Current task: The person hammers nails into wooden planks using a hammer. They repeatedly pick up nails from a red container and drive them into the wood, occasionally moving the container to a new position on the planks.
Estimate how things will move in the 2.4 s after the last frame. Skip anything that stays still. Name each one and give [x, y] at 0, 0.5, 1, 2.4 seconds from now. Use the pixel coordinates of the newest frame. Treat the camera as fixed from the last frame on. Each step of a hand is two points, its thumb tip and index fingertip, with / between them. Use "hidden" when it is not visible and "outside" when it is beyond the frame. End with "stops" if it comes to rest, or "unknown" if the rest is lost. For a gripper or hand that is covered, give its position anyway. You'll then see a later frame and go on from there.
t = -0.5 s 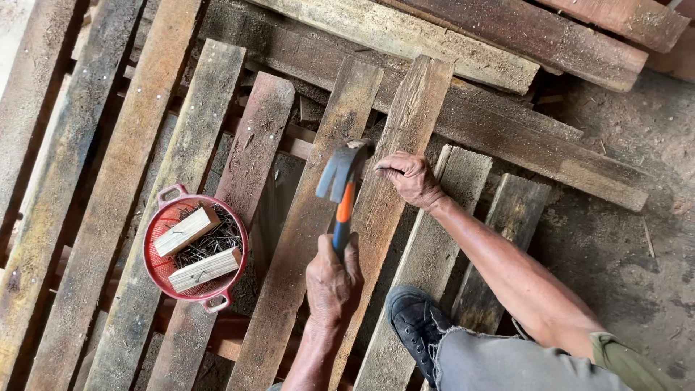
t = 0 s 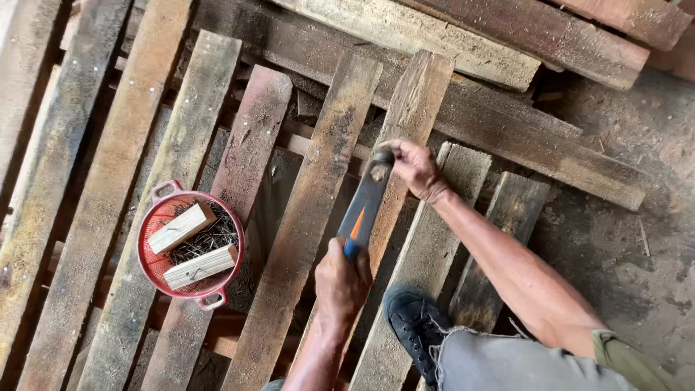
claw hammer with orange and blue handle: [364, 206] [336, 186] [361, 198] [353, 197]
small metal nail: [383, 162] [384, 157] hidden [400, 142]
left hand: [360, 246]/[346, 259] [346, 248]/[336, 240] [362, 244]/[347, 250] [354, 240]/[345, 246]
right hand: [389, 166]/[380, 160] [380, 160]/[376, 154] [387, 171]/[378, 144] [386, 146]/[391, 130]

